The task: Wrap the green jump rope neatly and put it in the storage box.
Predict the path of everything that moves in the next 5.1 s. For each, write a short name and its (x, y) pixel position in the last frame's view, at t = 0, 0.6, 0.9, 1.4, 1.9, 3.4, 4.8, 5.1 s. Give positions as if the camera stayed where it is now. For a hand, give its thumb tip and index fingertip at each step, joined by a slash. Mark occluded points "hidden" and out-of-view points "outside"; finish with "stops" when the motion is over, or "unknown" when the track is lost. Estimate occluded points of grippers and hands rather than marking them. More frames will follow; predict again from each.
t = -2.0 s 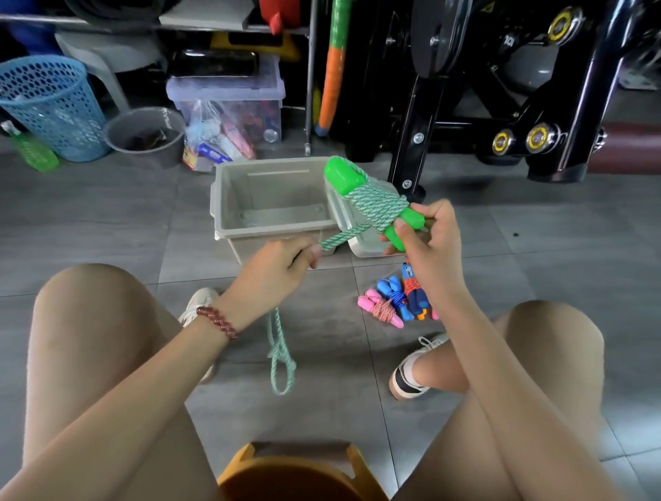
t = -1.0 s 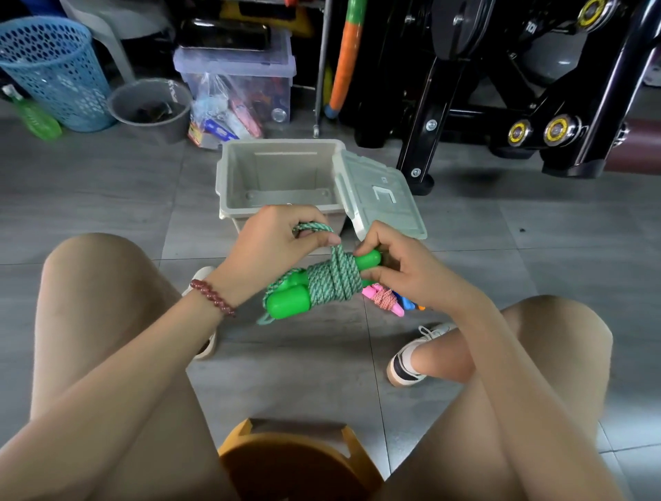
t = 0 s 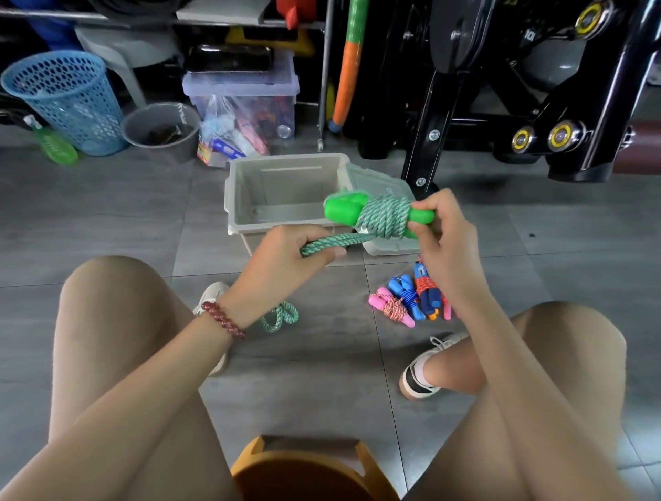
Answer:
green jump rope: (380, 215) (360, 290) (392, 203) (411, 199) (369, 229) (350, 187) (402, 274) (402, 269)
left hand: (348, 246)/(343, 251) (342, 262)/(333, 255) (322, 238)/(335, 234) (328, 248)/(321, 247) (356, 255)/(352, 251) (355, 208)/(344, 196) (395, 284)/(403, 267) (386, 270)/(386, 263)
right hand: (414, 223)/(416, 211) (387, 277)/(387, 261) (415, 228)/(420, 217) (436, 219)/(448, 215) (400, 239)/(400, 230) (374, 219)/(382, 219) (388, 300)/(401, 258) (392, 289)/(398, 241)

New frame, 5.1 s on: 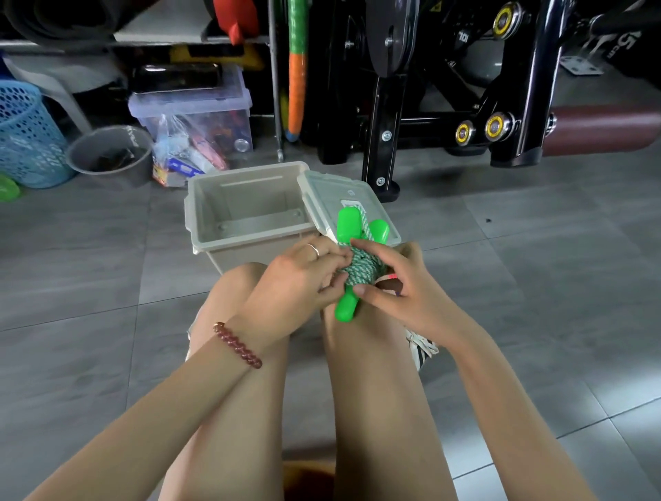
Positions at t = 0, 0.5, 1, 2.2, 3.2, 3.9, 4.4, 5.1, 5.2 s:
green jump rope: (358, 264) (359, 260) (366, 262) (382, 271) (388, 273) (377, 271) (373, 268) (335, 262) (339, 267)
left hand: (343, 268)/(344, 261) (342, 268)/(358, 258) (354, 253)/(352, 258) (386, 263)/(389, 266) (410, 275)/(421, 273) (406, 301)/(414, 258) (383, 275)/(399, 252) (345, 261)/(342, 242) (350, 266)/(347, 248)
right hand: (352, 285)/(351, 239) (371, 277)/(375, 266) (371, 270)/(376, 257) (403, 272)/(412, 266) (417, 285)/(417, 288) (404, 269)/(424, 296) (404, 267)/(423, 294) (399, 265)/(398, 258) (402, 287)/(403, 280)

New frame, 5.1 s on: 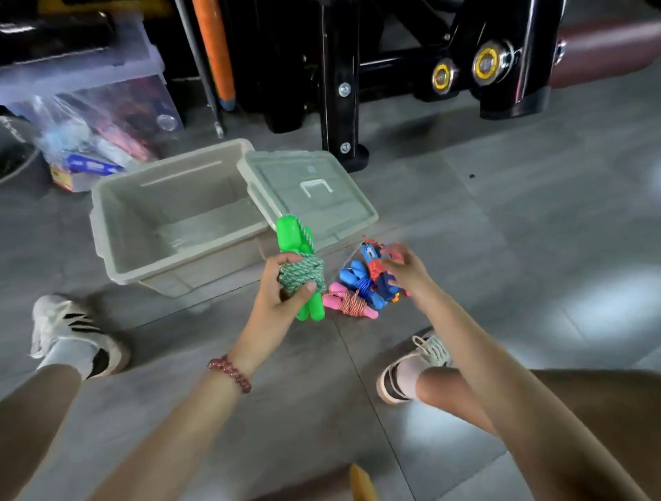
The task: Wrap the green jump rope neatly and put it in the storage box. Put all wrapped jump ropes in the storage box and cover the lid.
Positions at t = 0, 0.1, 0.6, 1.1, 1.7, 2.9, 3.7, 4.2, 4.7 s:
green jump rope: (301, 272) (307, 275) (299, 269) (143, 221) (163, 236) stops
navy jump rope with red cord: (379, 269) (380, 267) (377, 261) (183, 210) (213, 232) stops
light pink jump rope with striped cord: (350, 303) (350, 303) (350, 303) (350, 303) (350, 303) (341, 298) (192, 223) (214, 208) (214, 208)
blue jump rope: (362, 284) (362, 284) (362, 284) (362, 284) hidden (362, 288) (231, 210) (247, 215) (247, 215)
hot pink jump rope: (396, 253) (396, 253) (396, 253) (396, 253) (396, 253) (396, 253) (396, 253) (396, 253) (408, 263)
left hand: (310, 285)/(300, 263) (318, 285)/(310, 263) (316, 277)/(308, 251) (146, 229)/(126, 201) (171, 251)/(169, 228) (358, 302)/(351, 282) (196, 227)/(181, 203) (204, 222)/(211, 215) (371, 279)/(376, 267)
right hand: (381, 263)/(379, 254) (388, 283)/(387, 272) (385, 285)/(386, 272) (187, 221)/(185, 209) (257, 244)/(238, 235) (361, 311)/(361, 292) (228, 233)/(224, 211) (264, 235)/(251, 226) (408, 266)/(407, 252)

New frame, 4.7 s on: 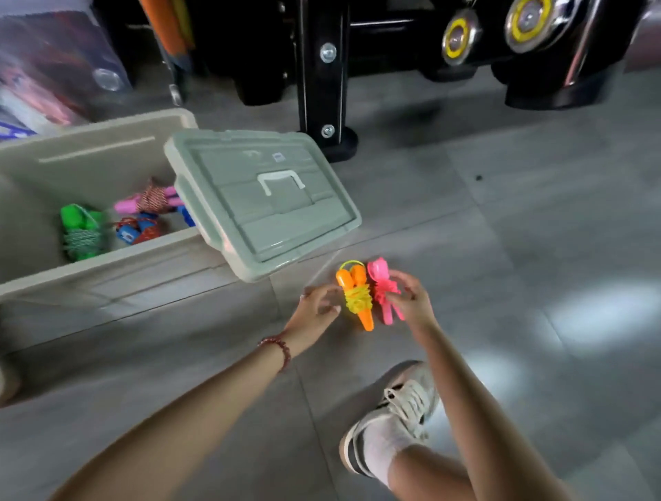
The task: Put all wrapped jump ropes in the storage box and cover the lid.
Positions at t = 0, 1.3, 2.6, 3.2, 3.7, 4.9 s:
orange jump rope with yellow cord: (357, 296) (37, 207) (89, 278) hidden hidden hidden
hot pink jump rope: (385, 290) (121, 199) (129, 267) hidden hidden hidden
gray-green box lid: (268, 196) (268, 196) (239, 190) (180, 281) (182, 287) (47, 340)
gray plastic storage box: (98, 212) (98, 212) (117, 258) outside outside (24, 394)
left hand: (335, 311)/(343, 295) (73, 233)/(65, 198) (173, 312)/(187, 290) outside (51, 413)/(56, 367) (183, 385)/(182, 337)
right hand: (385, 296)/(386, 277) (115, 228)/(106, 191) (217, 284)/(243, 246) (32, 457)/(58, 353) (213, 348)/(220, 302) (195, 340)/(213, 304)

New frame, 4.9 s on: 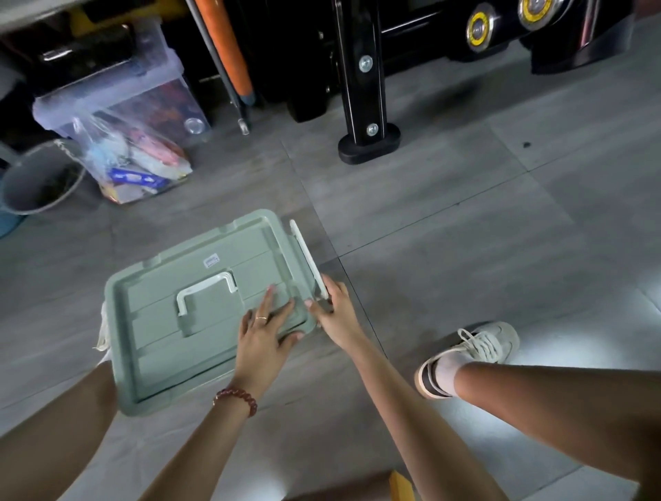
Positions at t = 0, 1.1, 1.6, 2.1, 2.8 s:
gray-green box lid: (210, 308) (322, 245) (340, 237) (332, 236) (220, 193)
gray plastic storage box: (222, 325) (314, 273) (323, 269) (310, 268) (228, 239)
left hand: (299, 335)/(294, 300) (307, 268)/(326, 246) (285, 311)/(275, 306) (288, 313)/(261, 294) (177, 259)/(152, 241)
right hand: (304, 301)/(312, 276) (368, 285)/(363, 253) (304, 320)/(296, 283) (325, 313)/(327, 262) (219, 253)/(214, 231)

